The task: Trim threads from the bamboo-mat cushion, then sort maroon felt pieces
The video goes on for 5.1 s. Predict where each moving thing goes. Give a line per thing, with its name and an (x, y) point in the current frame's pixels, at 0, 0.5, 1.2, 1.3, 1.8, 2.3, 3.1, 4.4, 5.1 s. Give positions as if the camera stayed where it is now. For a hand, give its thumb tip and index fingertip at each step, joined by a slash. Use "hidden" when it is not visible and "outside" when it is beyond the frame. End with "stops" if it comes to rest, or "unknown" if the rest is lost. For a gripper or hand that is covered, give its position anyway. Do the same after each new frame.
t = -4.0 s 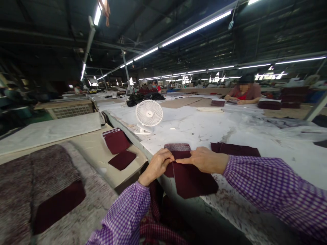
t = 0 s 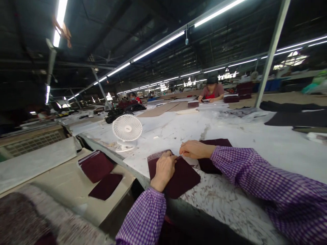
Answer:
maroon felt piece: (180, 178) (180, 178) (180, 178) (180, 179) (179, 179) (175, 180) (173, 180) (219, 155) (216, 151)
maroon felt piece: (155, 163) (155, 163) (155, 163) (155, 163) (155, 163) (155, 163) (155, 163) (155, 163) (166, 164)
left hand: (175, 160)/(178, 160) (175, 160)/(179, 160) (174, 160)/(181, 159) (174, 160)/(181, 159) (164, 164)/(167, 165) (163, 163)/(165, 166) (153, 161)/(157, 164) (176, 174)/(176, 173) (159, 162)/(161, 165)
right hand: (185, 154)/(181, 155) (182, 156)/(183, 157) (186, 155)/(181, 158) (185, 159)/(180, 161) (185, 160)/(178, 163) (178, 163)/(167, 165) (173, 163)/(161, 166) (214, 143)/(210, 140) (203, 136)/(202, 135)

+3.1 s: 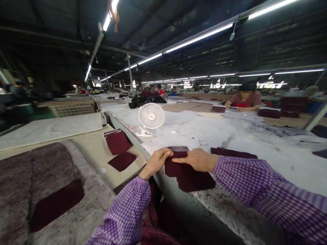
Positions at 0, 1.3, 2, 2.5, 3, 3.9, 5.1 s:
maroon felt piece: (193, 175) (248, 168) (254, 160) stops
left hand: (171, 152)/(173, 157) (191, 171)/(191, 170) (176, 155)/(178, 159) (165, 150)/(166, 152) (177, 151)/(174, 157) unknown
right hand: (190, 160)/(176, 160) (239, 155)/(234, 150) (228, 143)/(227, 142) (189, 162)/(185, 161) (185, 153)/(179, 148) (185, 159)/(185, 159) (180, 160)/(177, 156)

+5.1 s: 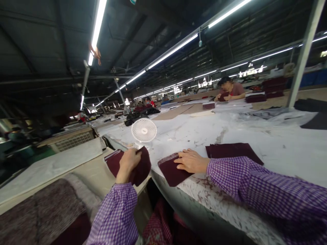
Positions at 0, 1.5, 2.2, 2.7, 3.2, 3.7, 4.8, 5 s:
right hand: (177, 167)/(174, 164) (191, 171)/(180, 160) (196, 158)/(193, 160) (193, 160)/(194, 161) (193, 161)/(194, 162) (193, 160)/(190, 162) (187, 164)/(175, 167) (187, 164)/(175, 167)

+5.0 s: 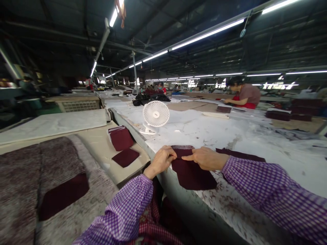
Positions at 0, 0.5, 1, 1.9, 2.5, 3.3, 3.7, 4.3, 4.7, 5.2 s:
maroon felt piece: (194, 174) (194, 173) (216, 164) (251, 158) (252, 161) stops
maroon felt piece: (182, 152) (182, 152) (182, 152) (182, 152) (184, 157) (130, 138) (145, 159) (161, 159) (159, 165) (119, 149)
maroon felt piece: hidden hidden hidden hidden hidden (159, 145) (170, 157) (185, 172) (191, 180) (145, 148)
left hand: (175, 157)/(177, 159) (173, 155)/(178, 153) (179, 164)/(176, 160) (188, 163)/(190, 165) (183, 159)/(183, 161) (125, 138)/(125, 136) (132, 146)/(133, 137) (154, 148)/(151, 146) (157, 148)/(156, 147) (125, 143)/(121, 144)
right hand: (196, 159)/(181, 158) (189, 160)/(178, 153) (213, 151)/(207, 149) (246, 139)/(235, 132) (191, 163)/(191, 162) (185, 158)/(185, 156) (179, 153)/(175, 134) (181, 146)/(179, 149) (181, 152)/(191, 158) (188, 143)/(189, 150)

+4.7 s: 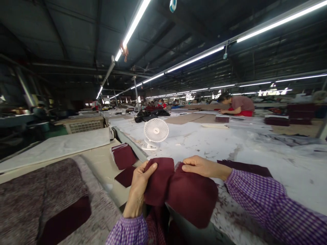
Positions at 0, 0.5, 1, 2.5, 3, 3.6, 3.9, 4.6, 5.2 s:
maroon felt piece: (159, 180) (123, 167) (132, 187) hidden (186, 175) (195, 187) stops
maroon felt piece: (193, 195) (146, 165) (152, 175) (178, 166) stops
left hand: (157, 164)/(157, 163) (127, 161)/(124, 162) (131, 167)/(130, 160) unknown
right hand: (179, 166)/(190, 172) (187, 156)/(189, 164) (153, 182)/(149, 160) (192, 162)/(190, 156) (184, 161)/(180, 177) (197, 175)/(192, 169) (199, 175)/(193, 169) (200, 167)/(197, 168) (199, 170)/(198, 171)

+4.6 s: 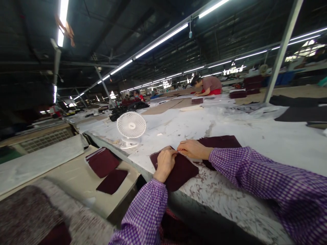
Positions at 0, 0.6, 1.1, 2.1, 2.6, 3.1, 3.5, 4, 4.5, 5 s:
maroon felt piece: (179, 171) (179, 172) (179, 171) (177, 173) (177, 173) (176, 173) (181, 158) (220, 150) stops
maroon felt piece: (156, 159) (156, 159) (156, 159) (156, 159) (156, 159) (156, 159) (156, 159) (167, 165) (176, 185) (178, 176)
left hand: (175, 154)/(180, 153) (172, 156)/(178, 157) (170, 157)/(175, 158) (161, 163)/(162, 163) (157, 165)/(159, 166) (152, 163)/(155, 163) (164, 182)/(163, 168) (161, 178)/(164, 175) (169, 161)/(167, 163) (172, 158)/(174, 155)
right hand: (181, 152)/(179, 153) (181, 155)/(180, 156) (180, 156)/(175, 157) (179, 159)/(166, 161) (176, 159)/(163, 162) (170, 164)/(157, 163) (178, 148)/(185, 148) (214, 135)/(210, 133) (189, 183)/(182, 180) (186, 163)/(181, 162)

